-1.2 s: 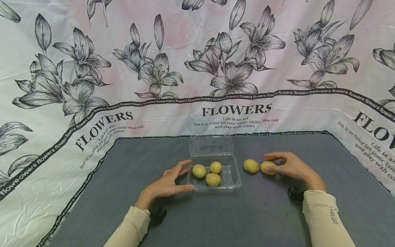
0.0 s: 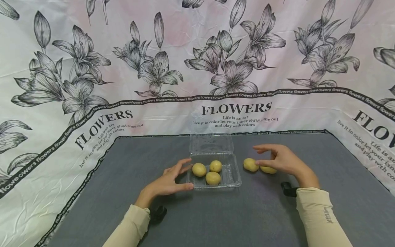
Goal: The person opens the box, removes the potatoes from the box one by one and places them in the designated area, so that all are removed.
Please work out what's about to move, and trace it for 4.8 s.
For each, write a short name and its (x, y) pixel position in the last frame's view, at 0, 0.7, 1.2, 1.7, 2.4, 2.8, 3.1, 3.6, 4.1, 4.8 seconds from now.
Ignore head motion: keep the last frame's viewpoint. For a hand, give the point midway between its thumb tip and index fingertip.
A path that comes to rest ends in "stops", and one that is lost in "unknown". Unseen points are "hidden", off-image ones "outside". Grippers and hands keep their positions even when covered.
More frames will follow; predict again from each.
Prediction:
right hand: (256, 155) (252, 155) (246, 157) (235, 161) (223, 169) (221, 171) (220, 173) (217, 174) (216, 175) (214, 176)

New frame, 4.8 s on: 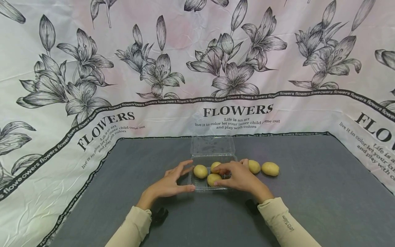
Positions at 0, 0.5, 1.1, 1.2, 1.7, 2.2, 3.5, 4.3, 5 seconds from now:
oval yellow potato: (214, 180) (214, 180) (214, 180) (214, 180) (215, 180) (215, 179) (219, 177) (224, 175) (234, 171)
right hand: (216, 177) (215, 177) (215, 178) (215, 178) (215, 178) (216, 177) (219, 176) (224, 175) (234, 172)

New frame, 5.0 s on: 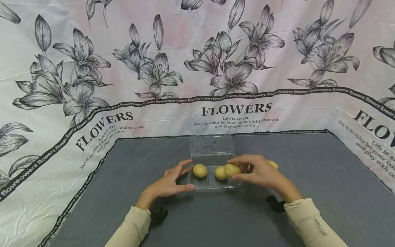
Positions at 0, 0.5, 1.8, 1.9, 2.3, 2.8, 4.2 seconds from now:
oval yellow potato: (233, 170) (243, 165) (274, 152) (276, 153) (281, 155) (286, 159) (286, 167)
right hand: (233, 171) (243, 165) (273, 151) (275, 151) (281, 153) (286, 156) (284, 164)

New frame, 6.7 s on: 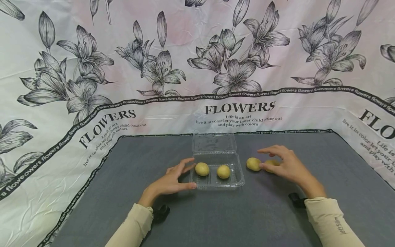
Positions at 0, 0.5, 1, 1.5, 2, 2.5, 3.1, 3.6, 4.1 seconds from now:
right hand: (260, 159) (256, 161) (253, 161) (248, 162) (240, 165) (231, 169) (225, 170) stops

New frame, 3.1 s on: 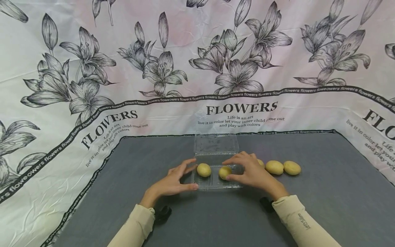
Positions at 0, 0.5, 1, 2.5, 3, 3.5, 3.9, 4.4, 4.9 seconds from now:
small round yellow potato: (225, 173) (225, 173) (225, 173) (225, 174) (225, 174) (225, 172) (226, 172) (227, 171) (231, 168)

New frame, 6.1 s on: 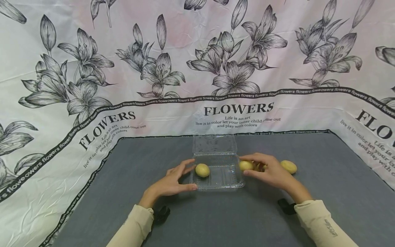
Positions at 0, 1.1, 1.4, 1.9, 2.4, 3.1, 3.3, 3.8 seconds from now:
small round yellow potato: (246, 166) (260, 175) stops
right hand: (245, 165) (258, 173) stops

